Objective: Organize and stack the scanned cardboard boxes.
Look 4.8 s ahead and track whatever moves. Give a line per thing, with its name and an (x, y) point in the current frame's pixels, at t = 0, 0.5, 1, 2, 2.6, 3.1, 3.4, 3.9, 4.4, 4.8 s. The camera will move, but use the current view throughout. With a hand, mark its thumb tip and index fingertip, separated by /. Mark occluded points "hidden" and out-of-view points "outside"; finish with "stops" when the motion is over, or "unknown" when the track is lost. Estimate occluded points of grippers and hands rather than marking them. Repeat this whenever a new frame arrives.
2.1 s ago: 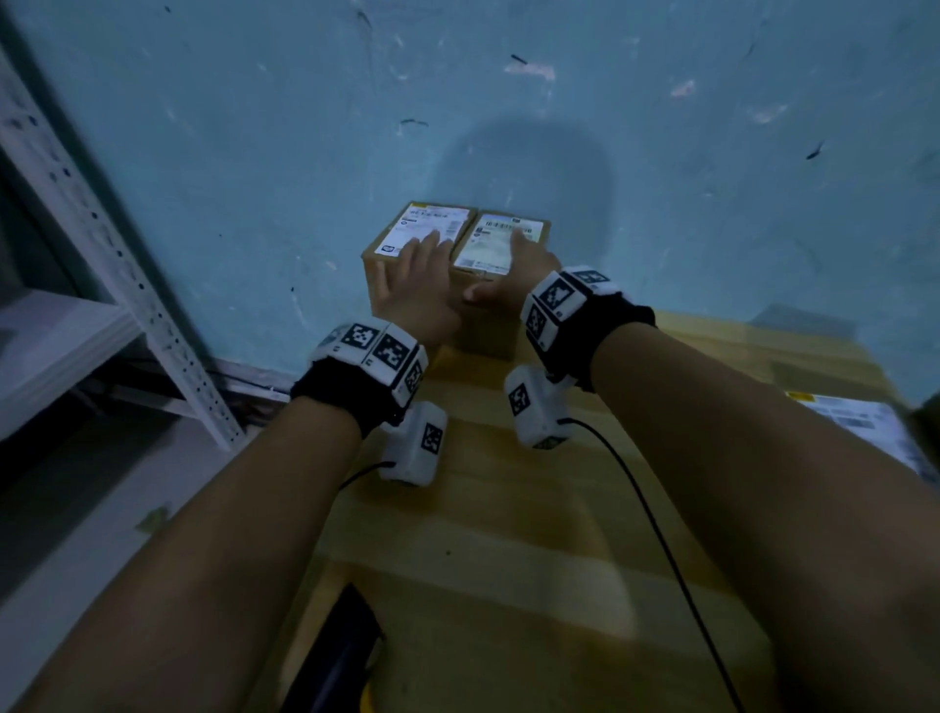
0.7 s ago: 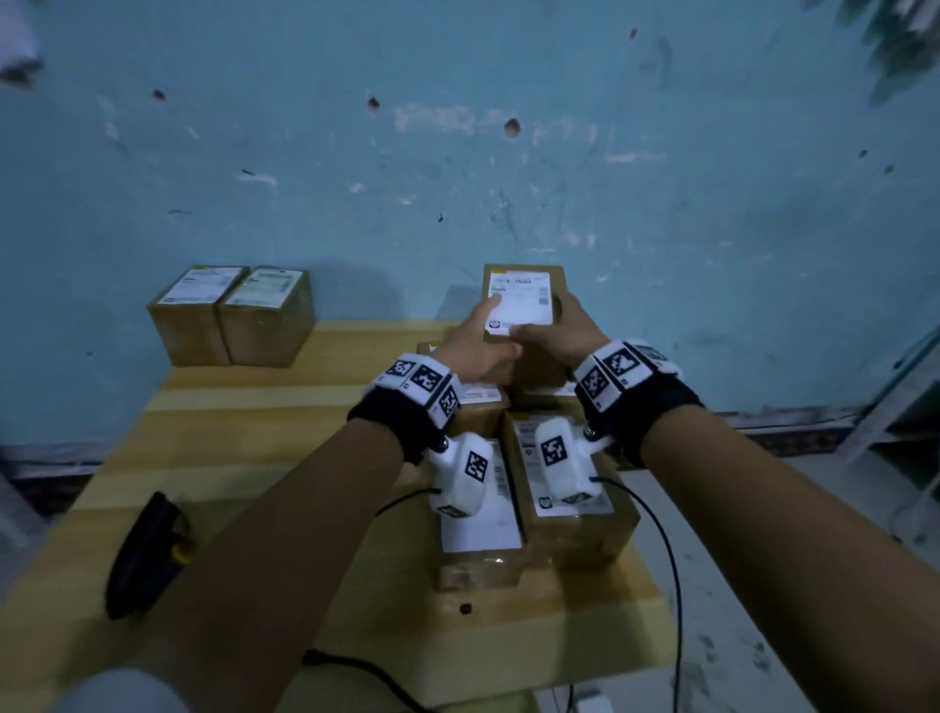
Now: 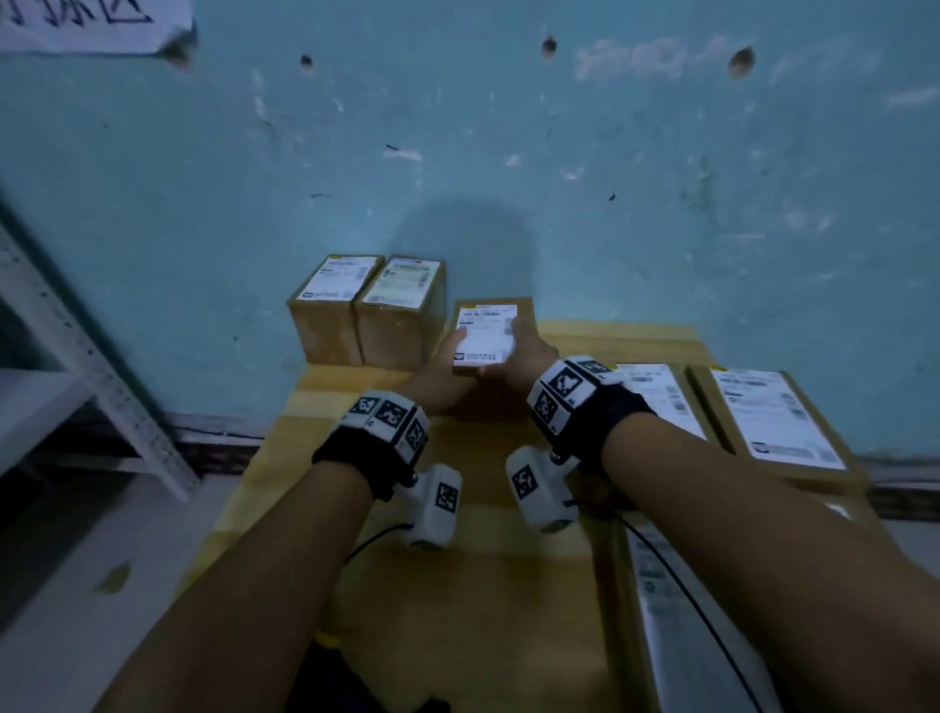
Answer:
small cardboard box with white label: (492, 347) (464, 331) (463, 324) (478, 348) stops
taped cardboard box with white label: (837, 517) (837, 517) (837, 517) (837, 517) (832, 612) (823, 433) (638, 286) (467, 257) (478, 268) (474, 267)
left hand: (478, 369)/(467, 329) (347, 308)/(343, 283) (335, 312)/(327, 289) (717, 448)/(692, 375) outside/(809, 531) (879, 479)/(870, 336) (643, 345)/(622, 217) (444, 257)/(439, 222) (451, 272)/(446, 238) (451, 254)/(444, 213)
right hand: (476, 366)/(510, 326) (465, 354)/(491, 315) (466, 334)/(490, 298) (821, 529)/(807, 438) outside/(933, 601) outside/(938, 383) (685, 352)/(691, 234) (463, 269)/(489, 222) (478, 290)/(499, 241) (489, 273)/(528, 235)

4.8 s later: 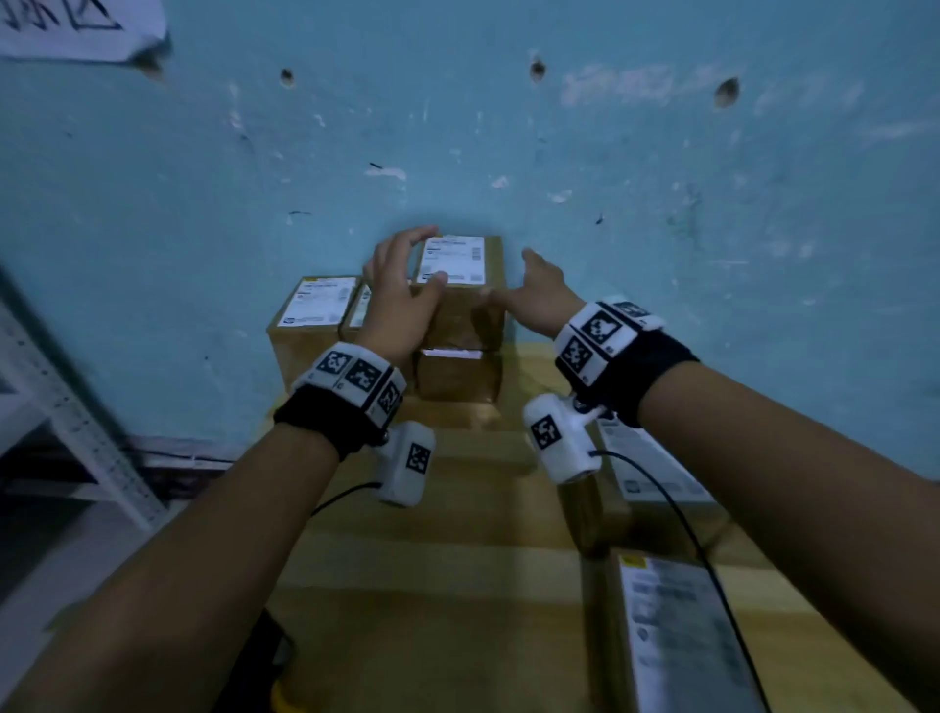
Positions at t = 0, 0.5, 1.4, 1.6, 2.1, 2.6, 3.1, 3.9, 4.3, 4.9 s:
cardboard box with white label: (646, 485) (646, 471) (398, 219) (332, 228) (304, 283) (301, 278) (299, 264) stops
narrow flat cardboard box with white label: (679, 635) (679, 635) (679, 635) (679, 635) (679, 635) (679, 635) (679, 635) (632, 593) (457, 327) (379, 204)
left hand: (436, 277)/(429, 234) (645, 446)/(575, 427) (368, 171)/(389, 172) (289, 195)/(306, 187) (263, 253)/(279, 254) (236, 227)/(245, 244) (468, 327)/(464, 341) (672, 612)/(645, 587) (435, 342)/(434, 293) (339, 185)/(346, 181)
right hand: (475, 297)/(515, 258) (638, 418)/(657, 431) (374, 232)/(430, 187) (306, 244)/(352, 184) (284, 292)/(321, 241) (287, 286)/(335, 233) (468, 381)/(499, 322) outside/(655, 586) (419, 461)/(496, 276) (346, 249)/(401, 172)

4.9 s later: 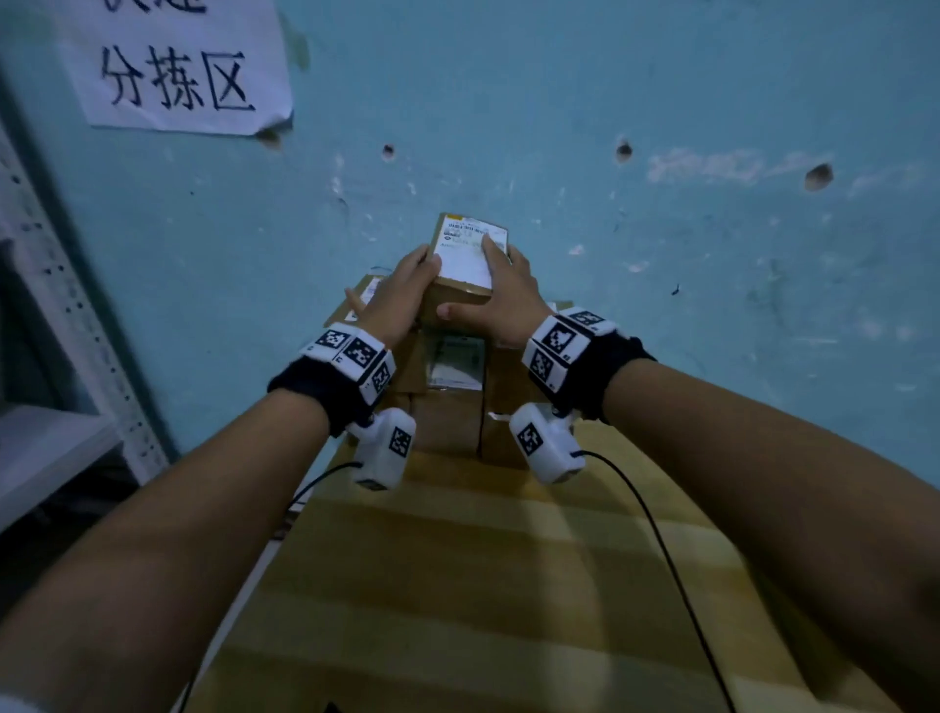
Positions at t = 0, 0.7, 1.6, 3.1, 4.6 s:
narrow flat cardboard box with white label: (464, 268) (468, 292) (461, 327) (465, 366) (465, 366)
cardboard box with white label: outside outside outside outside (625, 274)
left hand: (437, 252)/(438, 246) (449, 275)/(446, 295) (434, 311)/(434, 310) (500, 297)/(495, 271) (571, 298)/(566, 235)
right hand: (434, 311)/(489, 240) (448, 320)/(496, 269) (441, 350)/(480, 298) (506, 346)/(541, 287) (635, 345)/(658, 253)

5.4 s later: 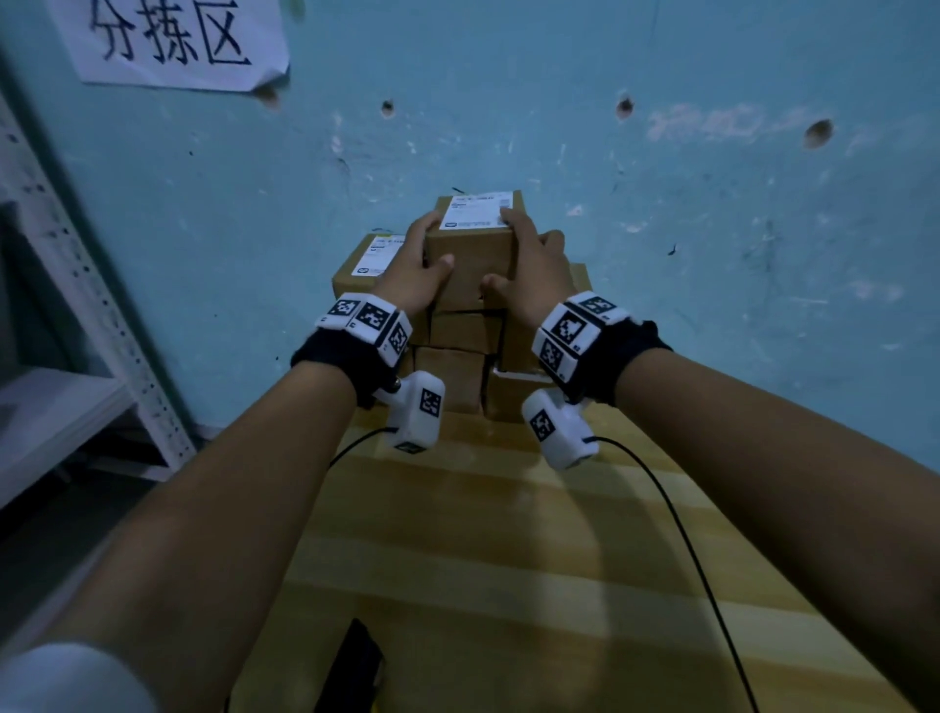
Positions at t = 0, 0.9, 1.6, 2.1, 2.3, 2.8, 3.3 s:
black barcode scanner with yellow trigger: (352, 672) (352, 672) (398, 616) (420, 572) (510, 535) (697, 520) (708, 507)
left hand: (450, 258)/(442, 216) (565, 363)/(525, 304) outside outside outside/(472, 653) (766, 637)/(717, 553) (748, 597)/(720, 523)
right hand: (483, 279)/(503, 216) (699, 363)/(760, 296) outside outside outside (746, 694)/(780, 593) (751, 627)/(768, 580)

